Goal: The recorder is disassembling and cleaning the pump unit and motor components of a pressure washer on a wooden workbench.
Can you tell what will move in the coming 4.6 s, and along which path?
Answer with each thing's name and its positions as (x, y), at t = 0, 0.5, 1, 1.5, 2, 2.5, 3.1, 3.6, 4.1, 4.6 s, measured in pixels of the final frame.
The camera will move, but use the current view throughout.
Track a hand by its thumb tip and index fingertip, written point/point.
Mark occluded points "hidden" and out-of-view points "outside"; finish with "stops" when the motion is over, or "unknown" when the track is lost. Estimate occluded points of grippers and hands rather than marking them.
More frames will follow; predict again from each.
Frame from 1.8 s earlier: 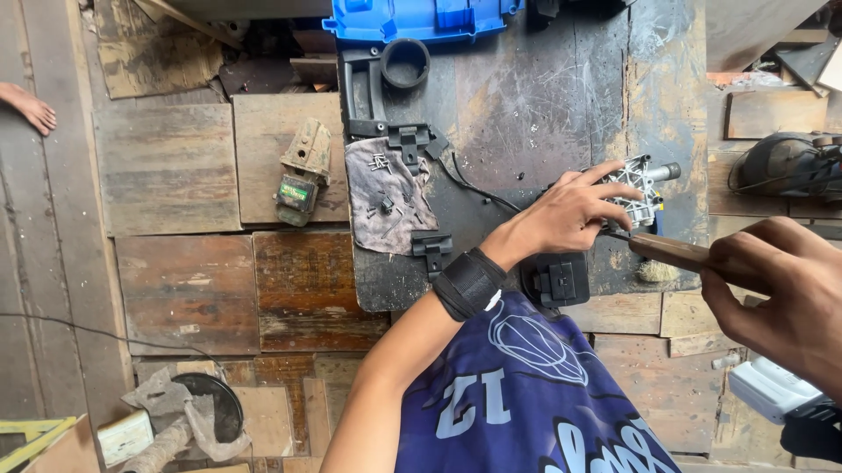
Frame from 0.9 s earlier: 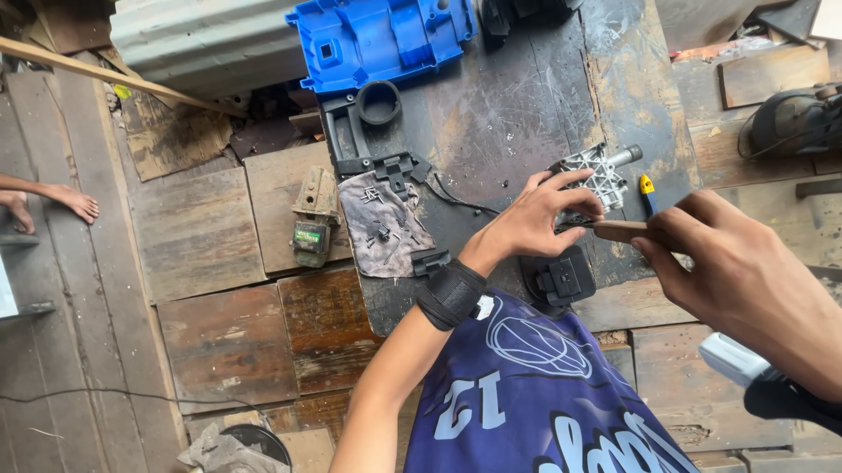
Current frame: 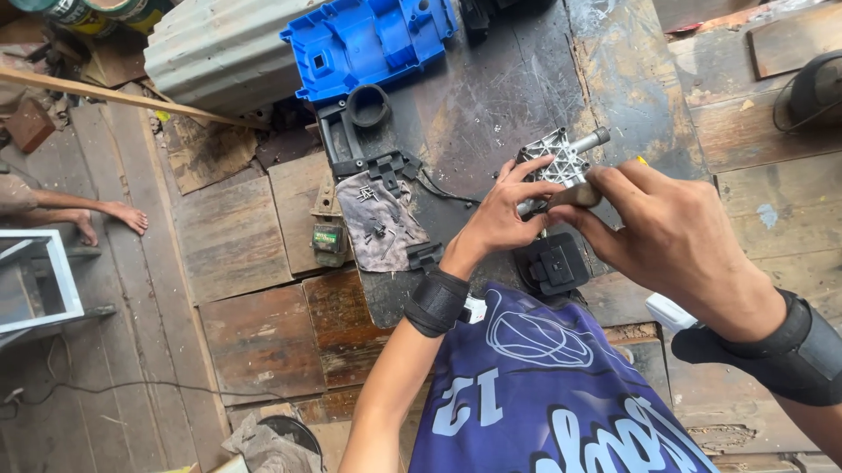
wooden-handled screwdriver: (574, 197) (571, 209) (565, 214) (582, 200) (558, 214) (565, 200) (564, 192) (570, 217) (573, 204) hidden
silver pump and motor assembly: (553, 166) (548, 167) (544, 166) (545, 165) (543, 157) (539, 157) (541, 161) (537, 164) (542, 157) (536, 159)
left hand: (554, 222)/(561, 192) (561, 225)/(560, 191) (550, 221)/(552, 195) (555, 223)/(555, 196) (553, 218)/(560, 188) (555, 219)/(563, 182) (584, 209)/(578, 186) (587, 220)/(593, 210) (591, 220)/(587, 198) (584, 220)/(581, 203)
right hand: (567, 220)/(592, 183) (594, 213)/(580, 179) (577, 228)/(559, 183) (567, 205)/(605, 194) (587, 213)/(543, 195) (560, 209)/(553, 181) (574, 200)/(557, 169) (551, 220)/(523, 204) (540, 229)/(532, 199) (541, 164)/(559, 209)

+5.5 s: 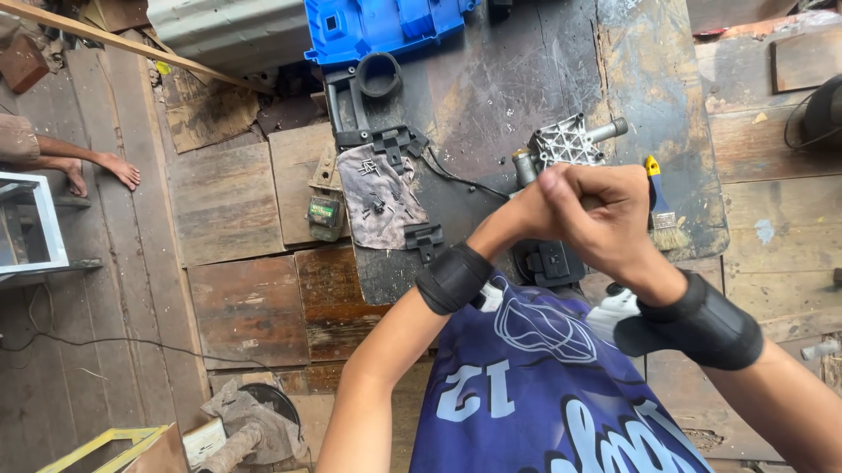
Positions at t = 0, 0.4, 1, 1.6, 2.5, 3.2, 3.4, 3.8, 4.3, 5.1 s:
wooden-handled screwdriver: hidden (590, 177) (554, 171) (539, 190) (548, 191) (549, 193) (555, 196) (563, 204) (566, 198) (570, 200)
left hand: (597, 213)/(595, 198) (576, 205)/(598, 158) (565, 207)/(600, 170) (576, 190)/(593, 170) (576, 186)/(596, 167) (575, 188)/(596, 168) (574, 190)/(594, 169) (569, 197)/(596, 171) (566, 201)/(596, 167) (560, 191)/(588, 161)
right hand: (550, 176)/(585, 214) (620, 178)/(596, 173) (571, 178)/(580, 157) (553, 208)/(578, 194) (569, 215)/(592, 170) (563, 219)/(590, 187) (593, 226)/(591, 188) (604, 230)/(598, 193) (526, 228)/(557, 217) (549, 176)/(561, 202)

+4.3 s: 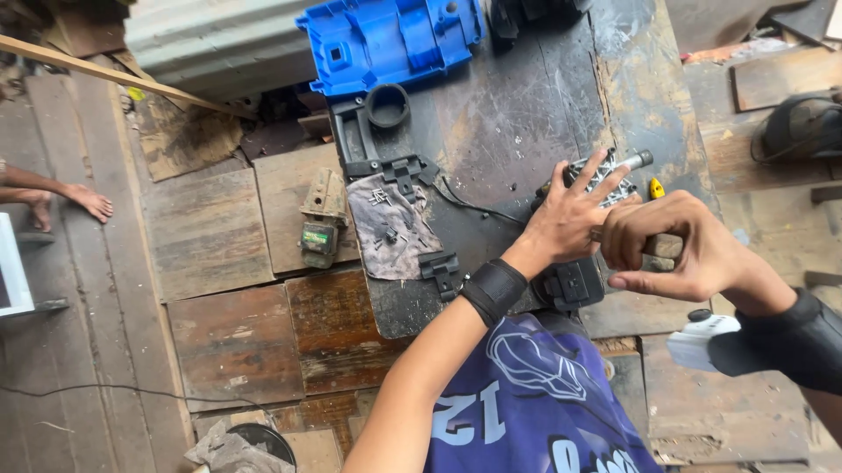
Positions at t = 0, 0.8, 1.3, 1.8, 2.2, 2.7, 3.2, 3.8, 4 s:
silver pump and motor assembly: (600, 183) (586, 170) (581, 167) (581, 169) (584, 176) (578, 178) (592, 178) (589, 174) (583, 171)
left hand: (605, 231)/(634, 198) (596, 221)/(624, 193) (581, 224)/(611, 187) (601, 239)/(617, 196) (589, 226)/(611, 203) (594, 249)/(621, 201) (602, 239)/(623, 201) (610, 249)/(621, 195) (603, 236)/(614, 198)
right hand: (608, 273)/(641, 262) (621, 218)/(625, 241) (643, 223)/(632, 242) (617, 228)/(633, 243) (633, 220)/(614, 251) (604, 264)/(598, 270) (611, 230)/(614, 244) (615, 253)/(614, 259) (608, 243)/(618, 247)

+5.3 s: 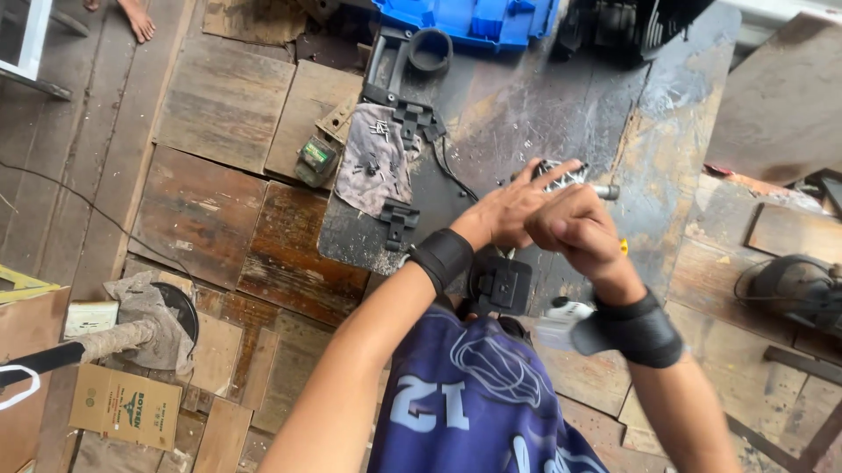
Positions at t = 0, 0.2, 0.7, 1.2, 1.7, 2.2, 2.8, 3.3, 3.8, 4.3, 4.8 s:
left hand: (540, 228)/(583, 205) (544, 234)/(585, 205) (561, 244)/(580, 213) (553, 236)/(588, 202) (562, 233)/(587, 206) (549, 231)/(583, 205) (579, 246)/(601, 182) (558, 235)/(599, 179) (563, 247)/(597, 191) (553, 232)/(600, 185) (555, 228)/(592, 187)
right hand: (558, 233)/(572, 251) (548, 224)/(551, 248) (559, 268)/(552, 261) (560, 227)/(566, 246) (577, 258)/(556, 269) (568, 222)/(572, 246) (578, 231)/(576, 250) (569, 215)/(572, 241) (566, 221)/(560, 234) (587, 205)/(570, 234) (573, 209)/(580, 238)

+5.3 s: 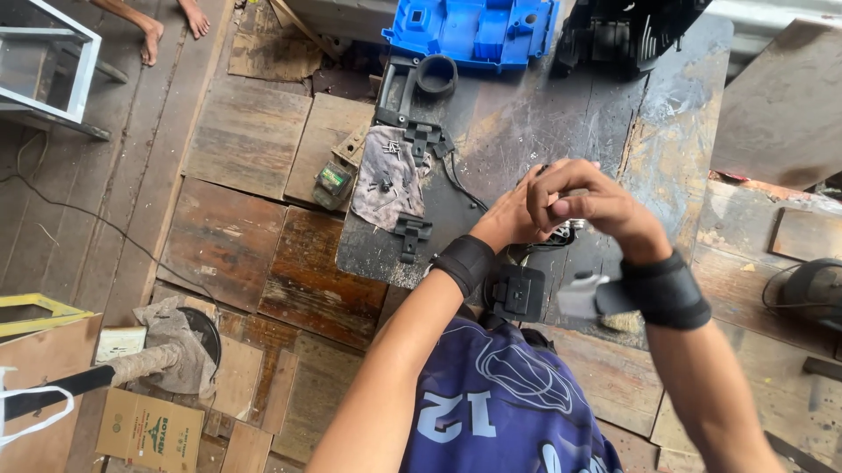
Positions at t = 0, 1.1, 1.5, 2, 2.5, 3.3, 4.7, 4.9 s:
wooden-handled screwdriver: (555, 206) (568, 197) (572, 194) (564, 194) (555, 193) (551, 193) (579, 201) (565, 203)
silver pump and motor assembly: (563, 226) (560, 222) (566, 172) (561, 226) (566, 218) (563, 221) (565, 172) (565, 221)
left hand: (554, 223)/(581, 198) (555, 222)/(584, 177) (556, 224)/(584, 180) (554, 224)/(578, 167) (566, 210)/(574, 179) (562, 214)/(569, 181) (554, 225)/(594, 173) (551, 220)/(582, 178)
right hand: (562, 189)/(552, 218) (545, 203)/(547, 217) (563, 186)/(558, 213) (550, 194)/(563, 220) (558, 183)/(545, 208) (553, 182)/(550, 207) (562, 184)/(552, 221) (564, 185)/(564, 218)

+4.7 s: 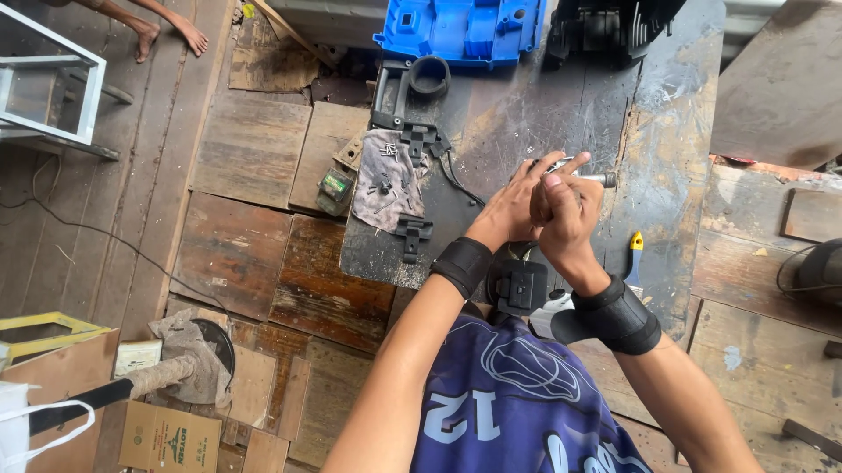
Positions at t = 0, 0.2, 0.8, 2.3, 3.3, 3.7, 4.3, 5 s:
silver pump and motor assembly: (562, 171) (564, 219) (559, 167) (558, 172) (555, 172) (556, 162) stops
left hand: (553, 224)/(590, 170) (550, 219)/(578, 176) (547, 220)/(587, 179) (548, 219)/(588, 162) (545, 222)/(576, 184) (547, 219)/(583, 178) (564, 210)/(582, 178) (565, 207)/(587, 183)
right hand: (555, 181)/(548, 218) (556, 181)/(559, 214) (558, 177)/(552, 215) (554, 183)/(549, 223) (550, 208)/(551, 224) (539, 199)/(546, 225) (525, 189)/(540, 189) (515, 186)/(523, 205)

